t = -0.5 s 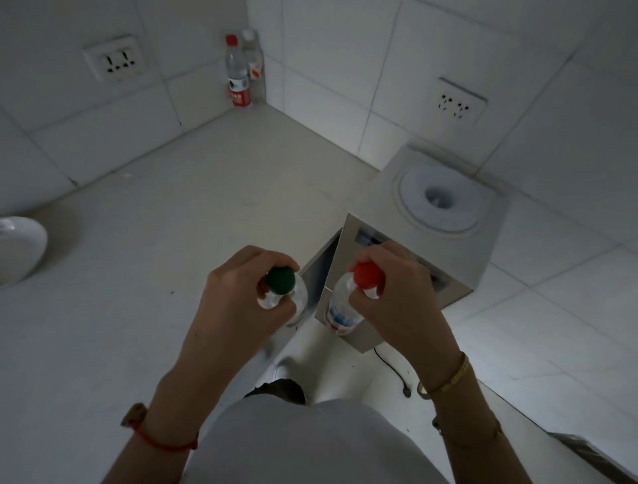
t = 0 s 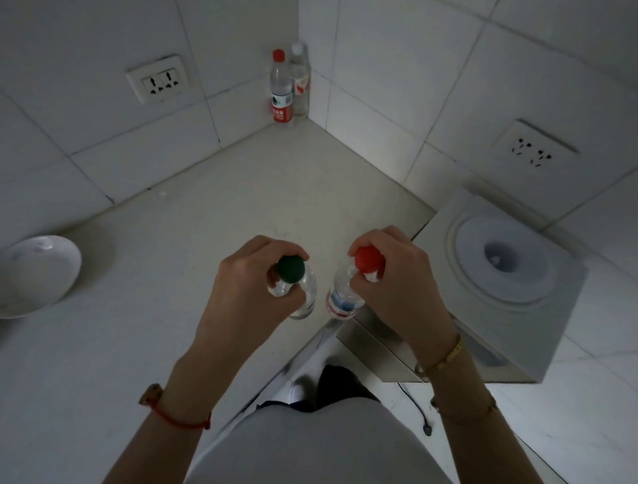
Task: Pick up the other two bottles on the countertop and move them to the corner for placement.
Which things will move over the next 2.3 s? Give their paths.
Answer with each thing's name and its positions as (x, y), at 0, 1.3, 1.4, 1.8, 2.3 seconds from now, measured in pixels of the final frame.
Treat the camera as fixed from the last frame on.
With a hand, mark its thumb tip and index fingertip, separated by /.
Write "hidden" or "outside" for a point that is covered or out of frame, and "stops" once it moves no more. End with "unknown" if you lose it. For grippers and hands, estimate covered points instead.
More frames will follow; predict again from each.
clear water bottle with green cap: (296, 286) (309, 106) (307, 102) (302, 91) (299, 90)
red-capped water bottle with blue label: (351, 285) (326, 93) (323, 90) (316, 85) (313, 82)
left hand: (296, 290)/(304, 261) (310, 101)/(308, 82) (307, 97)/(306, 80) (302, 83)/(302, 69) (298, 76)/(298, 63)
right hand: (352, 275)/(355, 252) (319, 80)/(318, 65) (318, 77)/(317, 65) (316, 69)/(313, 63) (311, 65)/(308, 55)

